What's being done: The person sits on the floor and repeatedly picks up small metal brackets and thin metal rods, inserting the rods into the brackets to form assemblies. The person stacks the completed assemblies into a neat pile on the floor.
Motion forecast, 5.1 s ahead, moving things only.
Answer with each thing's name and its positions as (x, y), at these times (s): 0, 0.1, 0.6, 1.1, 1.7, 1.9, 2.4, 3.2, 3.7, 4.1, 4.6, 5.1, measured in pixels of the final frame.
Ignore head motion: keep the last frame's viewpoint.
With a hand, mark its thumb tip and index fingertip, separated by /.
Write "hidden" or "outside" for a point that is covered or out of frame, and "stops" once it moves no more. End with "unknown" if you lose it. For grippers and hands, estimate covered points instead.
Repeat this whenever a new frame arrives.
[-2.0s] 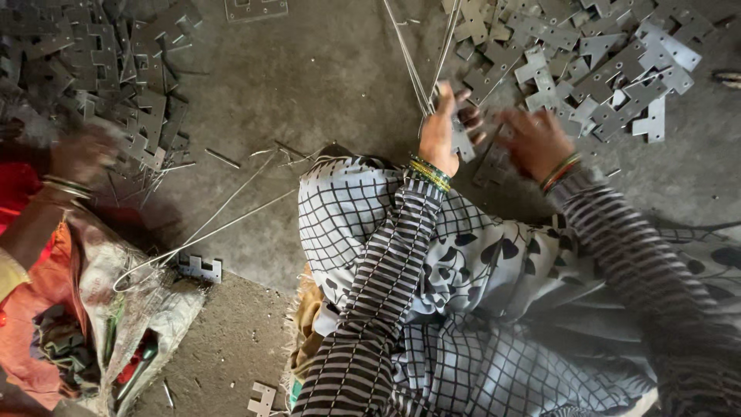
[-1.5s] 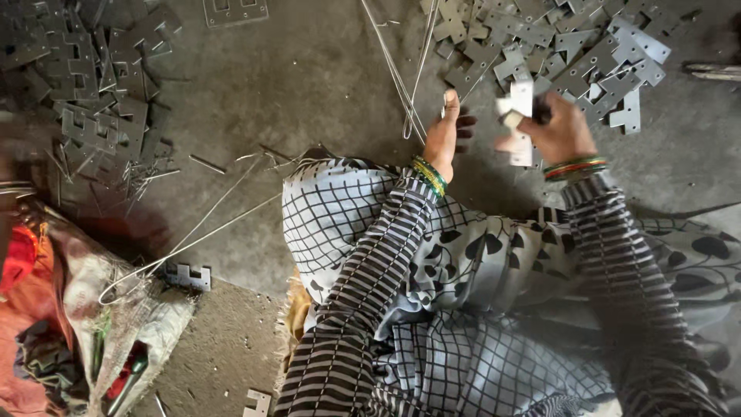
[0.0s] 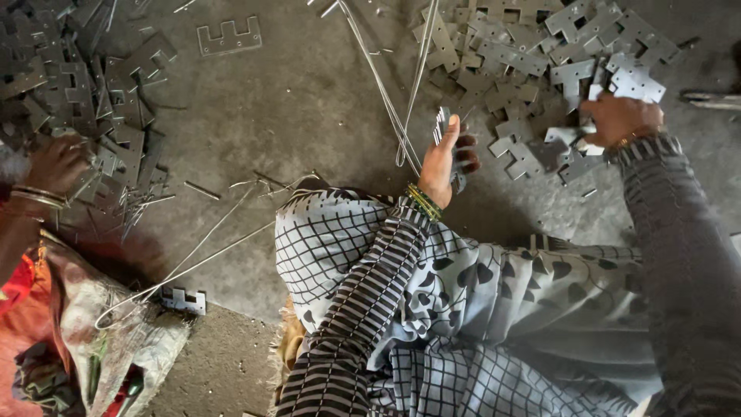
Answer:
stack of notched metal brackets: (450, 146) (453, 146) (472, 161) (463, 147) (437, 143) (428, 141) (429, 141) (470, 145) (444, 130) (446, 130) (413, 144) (429, 137)
left hand: (451, 119)/(466, 132) (453, 119)/(468, 133) (452, 126)/(492, 142) (437, 122)/(479, 130) (411, 118)/(450, 116) (404, 116)/(440, 125) (413, 114)/(437, 123) (446, 117)/(495, 127) (404, 120)/(445, 113) (412, 113)/(453, 110) (382, 125)/(405, 112) (407, 112)/(449, 116)
right hand: (586, 138)/(588, 110) (580, 138)/(583, 115) (582, 98)/(577, 65) (504, 108)/(530, 81) (488, 100)/(473, 76) (498, 104)/(494, 71) (479, 105)/(467, 81) (521, 85)/(532, 50) (512, 53)/(530, 25) (534, 70)/(544, 46) (442, 63)/(456, 25) (487, 96)/(492, 69)

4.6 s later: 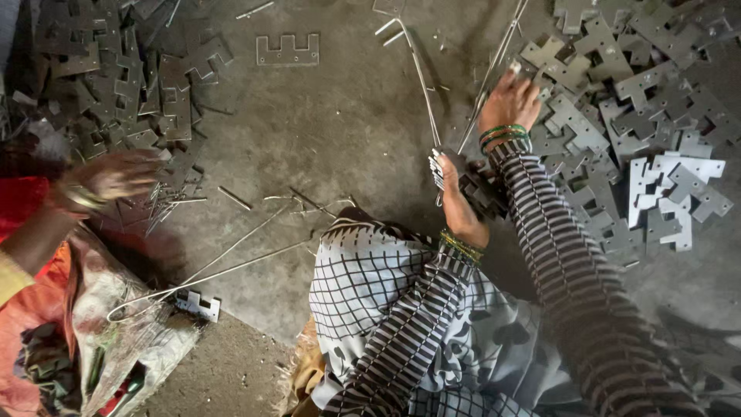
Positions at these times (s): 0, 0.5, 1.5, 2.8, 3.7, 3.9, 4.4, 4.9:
stack of notched metal brackets: (465, 185) (480, 179) (516, 188) (489, 168) (476, 181) (472, 182) (502, 195) (520, 212)
left hand: (438, 163)/(461, 151) (464, 153)/(503, 160) (495, 157)/(533, 162) (495, 143)/(510, 148) (468, 154)/(482, 153) (470, 156)/(475, 159) (504, 162)/(508, 168) (536, 187)/(534, 190)
right hand: (496, 101)/(519, 66) (547, 147)/(559, 123) (566, 183)/(587, 170) (518, 119)/(566, 71) (526, 127)/(561, 113) (510, 146)/(525, 143) outside (634, 218)/(676, 220)

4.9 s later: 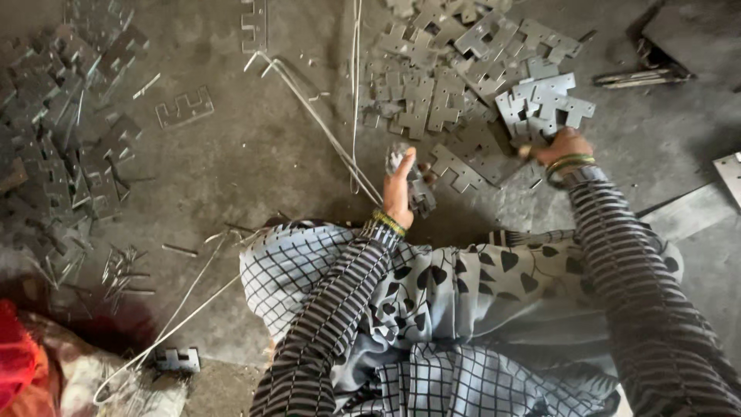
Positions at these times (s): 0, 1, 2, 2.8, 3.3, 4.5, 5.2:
stack of notched metal brackets: (410, 177) (393, 160) (404, 153) (419, 165) (410, 166) (439, 180) (419, 151)
left hand: (409, 152)/(415, 156) (380, 144)/(392, 135) (366, 144)/(407, 127) (392, 144)/(430, 136) (383, 142)/(417, 138) (443, 159)/(457, 170) (400, 135)/(428, 129)
right hand: (523, 149)/(560, 138) (484, 157)/(483, 136) (493, 183)/(515, 185) (464, 191)/(489, 165) (468, 195)/(497, 159) (506, 111)/(514, 82) (464, 188)/(493, 163)

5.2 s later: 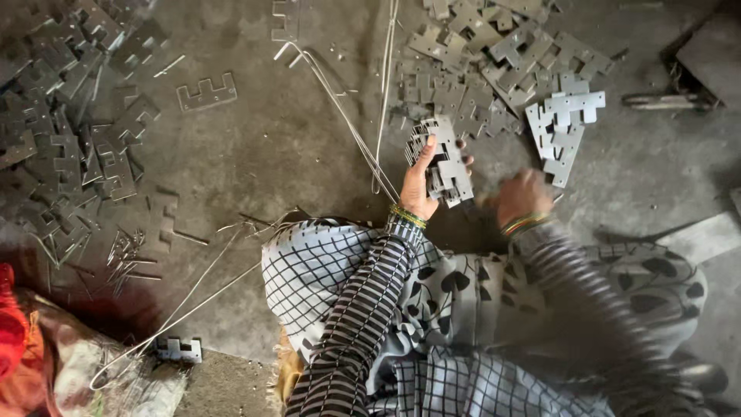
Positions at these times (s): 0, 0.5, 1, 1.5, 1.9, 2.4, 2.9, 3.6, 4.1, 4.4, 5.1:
stack of notched metal brackets: (443, 160) (437, 168) (448, 176) (445, 165) (445, 159) (442, 157) (437, 154) (440, 154) (434, 151) (428, 146) (429, 146)
left hand: (427, 142)/(453, 138) (443, 150)/(447, 142) (423, 152)/(453, 149) (422, 138)/(461, 137) (427, 147)/(459, 136) (419, 142)/(453, 133) (419, 140)/(447, 131) (432, 146)/(451, 136) (405, 141)/(447, 125) (414, 143)/(433, 124) (389, 139)/(434, 117)
right hand: (478, 199)/(508, 176) (499, 165)/(500, 160) (529, 155)/(541, 149) (584, 133)/(586, 105) (522, 138)/(535, 113) (571, 109)/(595, 96) (529, 123)/(535, 135) (521, 121)/(531, 113) (564, 111)/(585, 98) (550, 122)/(547, 129) (491, 164)/(511, 136)

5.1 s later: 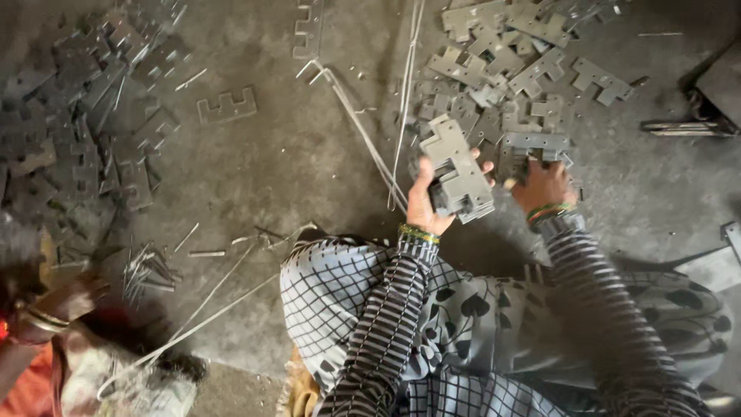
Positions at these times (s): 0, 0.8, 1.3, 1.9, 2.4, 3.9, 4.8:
stack of notched metal brackets: (456, 169) (453, 173) (450, 171) (458, 203) (455, 205) (707, 301) (737, 293)
left hand: (416, 160)/(462, 140) (426, 167)/(462, 154) (447, 161)/(450, 149) (442, 224)/(422, 174) (435, 229)/(437, 181) (663, 295)/(717, 265) (698, 286)/outside
right hand: (510, 186)/(532, 159) (501, 162)/(548, 149) (519, 166)/(534, 163) (474, 227)/(476, 184) (450, 232)/(487, 183) (674, 327)/outside (697, 307)/outside

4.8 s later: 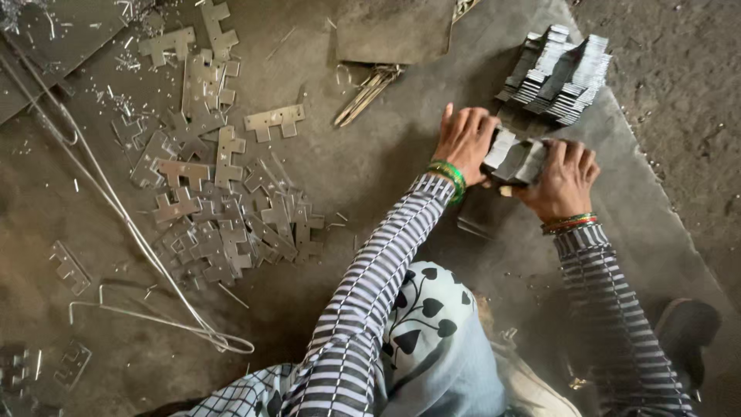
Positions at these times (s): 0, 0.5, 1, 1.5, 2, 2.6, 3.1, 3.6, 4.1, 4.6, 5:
stack of notched metal brackets: (515, 159) (510, 156) (530, 113) (537, 104) (503, 93) hidden hidden hidden hidden hidden hidden
small bunch of notched metal brackets: hidden hidden hidden hidden hidden hidden (165, 327) (174, 334) (183, 325) (188, 327) (178, 326)
notched metal bracket: hidden hidden hidden hidden hidden hidden (120, 346) (143, 361) stops
left hand: (488, 178)/(496, 117) (479, 184)/(497, 118) (496, 152)/(506, 50) (508, 151)/(499, 47) (282, 330)/(255, 316) (267, 377)/(228, 362) (166, 321)/(159, 316) (151, 334)/(167, 317) (165, 324)/(189, 303) (155, 325)/(185, 297) (146, 341)/(173, 308)
right hand: (505, 193)/(551, 139) (501, 197)/(549, 143) (518, 146)/(603, 86) (519, 138)/(595, 77) (494, 118)/(505, 88) (257, 264)/(234, 239) (278, 254)/(261, 233) (225, 279)/(222, 261) (234, 230)/(237, 213) (209, 233)/(189, 221) (200, 257)/(179, 251)

